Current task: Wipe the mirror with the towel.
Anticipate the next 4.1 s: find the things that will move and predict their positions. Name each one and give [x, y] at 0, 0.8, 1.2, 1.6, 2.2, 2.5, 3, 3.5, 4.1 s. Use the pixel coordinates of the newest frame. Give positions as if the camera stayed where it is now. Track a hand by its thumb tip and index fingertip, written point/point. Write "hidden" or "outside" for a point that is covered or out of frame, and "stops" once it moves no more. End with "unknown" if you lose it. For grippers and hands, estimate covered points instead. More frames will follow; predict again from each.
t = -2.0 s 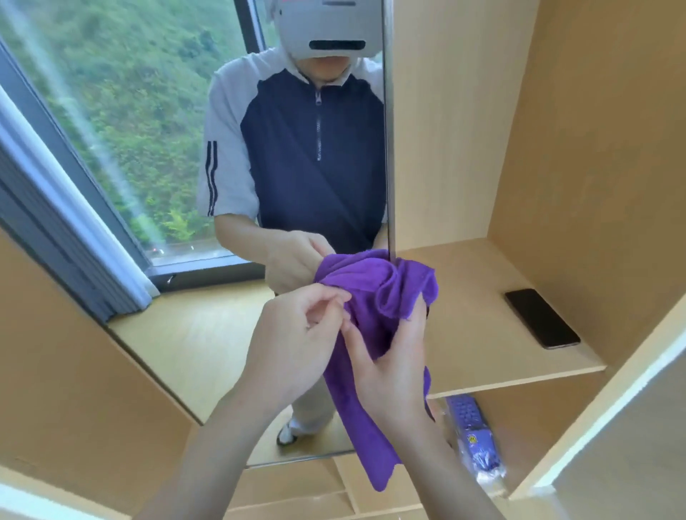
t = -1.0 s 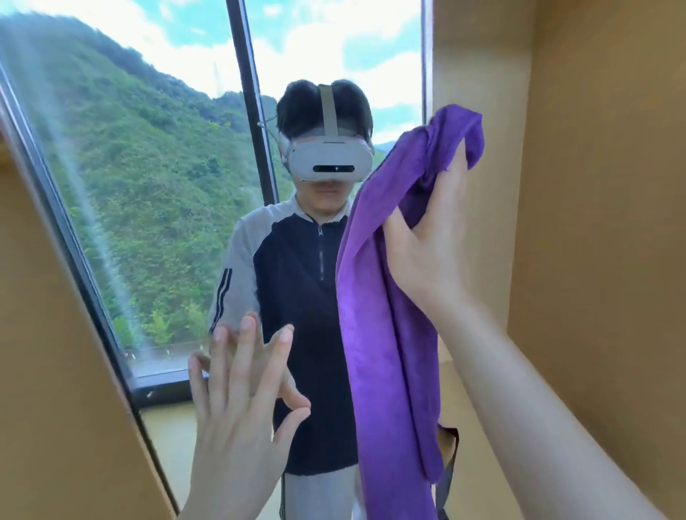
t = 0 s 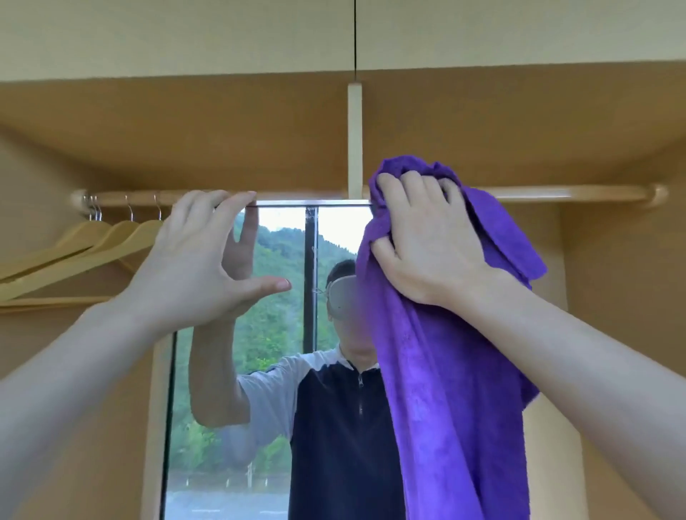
purple towel: [456, 354] [282, 341] [266, 318] [239, 325] [248, 337] [224, 350] [211, 362] [174, 391] [185, 505]
left hand: [292, 281]/[251, 192] [208, 237]/[203, 183] [213, 241]/[198, 186] [160, 230]/[151, 214] [227, 210]/[218, 209] [188, 211]/[210, 219] [168, 263]/[213, 270] [147, 347]/[144, 309] [184, 410]/[216, 398]
right hand: [382, 231]/[385, 200] [214, 245]/[217, 195] [245, 206]/[228, 206] [215, 210]/[221, 216] [275, 203]/[298, 206] [241, 235]/[259, 198] [179, 209]/[201, 200] [150, 282]/[164, 261] [198, 393]/[198, 339]

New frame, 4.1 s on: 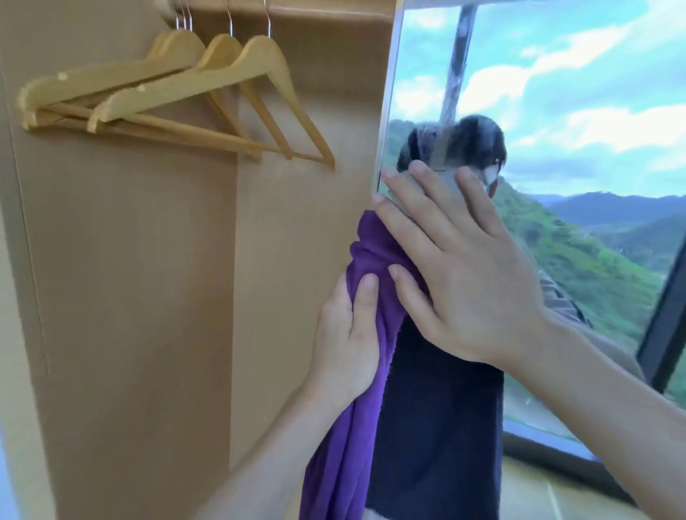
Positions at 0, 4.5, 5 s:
purple towel: [375, 365] outside outside
left hand: [367, 272]/[388, 265] outside outside
right hand: [396, 256]/[388, 192] outside outside

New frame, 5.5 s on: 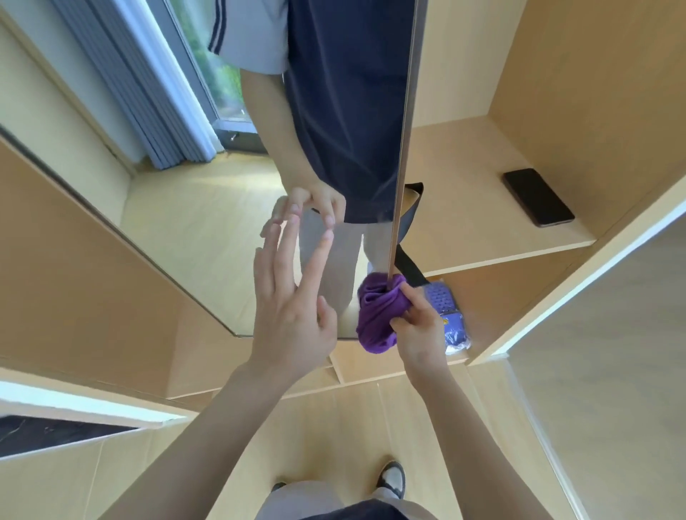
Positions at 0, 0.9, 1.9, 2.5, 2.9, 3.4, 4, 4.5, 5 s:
purple towel: [379, 316] [403, 78] hidden hidden hidden hidden hidden hidden hidden
left hand: [316, 298]/[325, 232] outside unknown
right hand: [399, 329]/[392, 285] outside unknown

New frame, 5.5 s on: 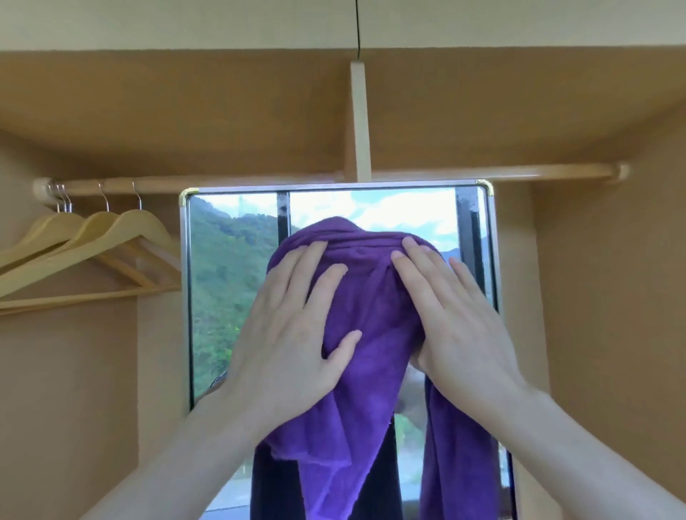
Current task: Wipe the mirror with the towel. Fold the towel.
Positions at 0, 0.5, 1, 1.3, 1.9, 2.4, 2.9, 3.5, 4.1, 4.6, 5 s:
purple towel: [364, 348] [323, 316] [352, 302] [371, 283] [412, 372] [402, 513] outside outside outside outside outside
metal-framed full-length mirror: [348, 413] [348, 413] [348, 413] [348, 413] [348, 413] [348, 413] [348, 413] [348, 413] [348, 413] [348, 413] [383, 516]
left hand: [353, 331]/[336, 270] [300, 293]/[288, 228] [341, 294]/[322, 219] [358, 278]/[336, 204] [401, 359]/[376, 282] [389, 515]/[381, 438] outside outside outside outside outside
right hand: [425, 340]/[399, 259] [385, 281]/[349, 230] [426, 253]/[392, 225] [452, 232]/[410, 206] [454, 342]/[429, 296] outside/[432, 459] outside outside outside outside outside

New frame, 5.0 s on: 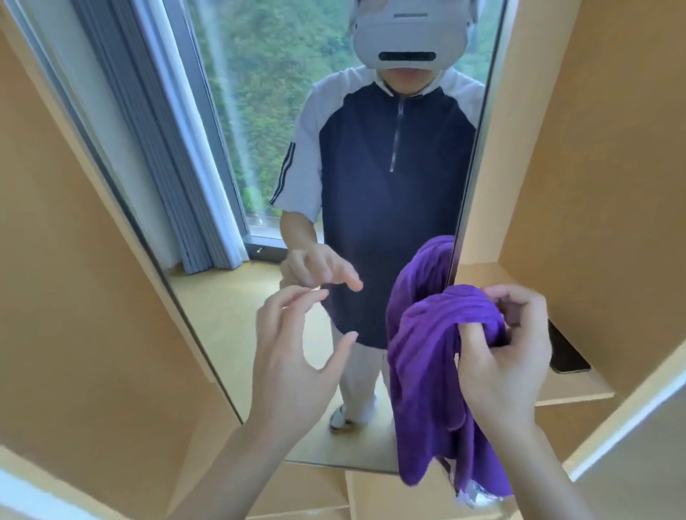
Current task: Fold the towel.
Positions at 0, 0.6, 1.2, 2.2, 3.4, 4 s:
purple towel: [434, 381] [434, 397] [381, 490] [299, 435] outside outside
metal-framed full-length mirror: [300, 209] [305, 221] [315, 245] [272, 213] [270, 227] [165, 264]
left hand: [350, 335]/[326, 294] [326, 344]/[288, 276] [356, 431]/[315, 328] [297, 338]/[291, 286] [291, 316]/[277, 279] outside
right hand: [476, 319]/[486, 292] [463, 344]/[439, 310] [402, 415]/[375, 384] [329, 369]/[318, 347] [333, 509]/[320, 497] [207, 493]/[207, 486]

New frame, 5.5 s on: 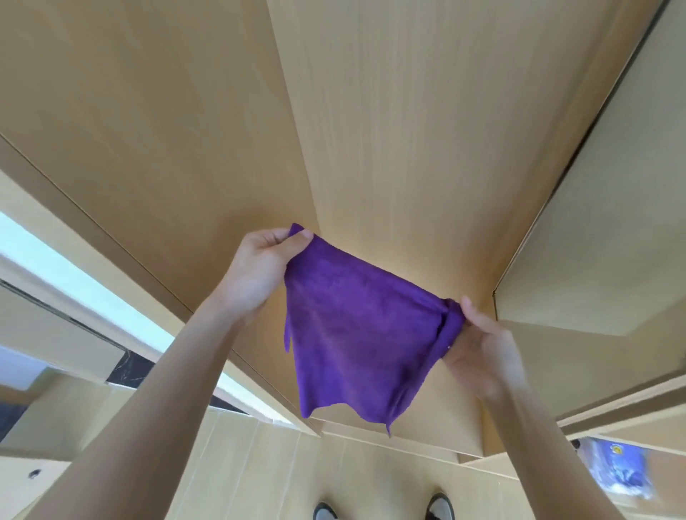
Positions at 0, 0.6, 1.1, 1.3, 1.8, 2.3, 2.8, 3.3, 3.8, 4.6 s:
purple towel: [364, 327] [342, 291] [370, 305] [380, 302] [428, 253] [398, 317] [368, 322] [369, 309] [372, 304] [381, 395]
left hand: [310, 231]/[321, 257] [294, 206]/[267, 224] [315, 220]/[287, 201] [311, 263]/[303, 243] [299, 198]/[306, 199] [346, 251]/[355, 253] [382, 293]/[386, 276] [342, 267]/[371, 263] [315, 271]/[330, 274] [358, 370]/[373, 370]
right hand: [455, 298]/[436, 307] [460, 332]/[452, 317] [490, 295]/[488, 282] [502, 275]/[498, 277] [574, 192]/[579, 195] [467, 268]/[472, 262] [393, 299]/[375, 269] [409, 311]/[406, 277] [435, 264]/[431, 276] [419, 384]/[411, 378]

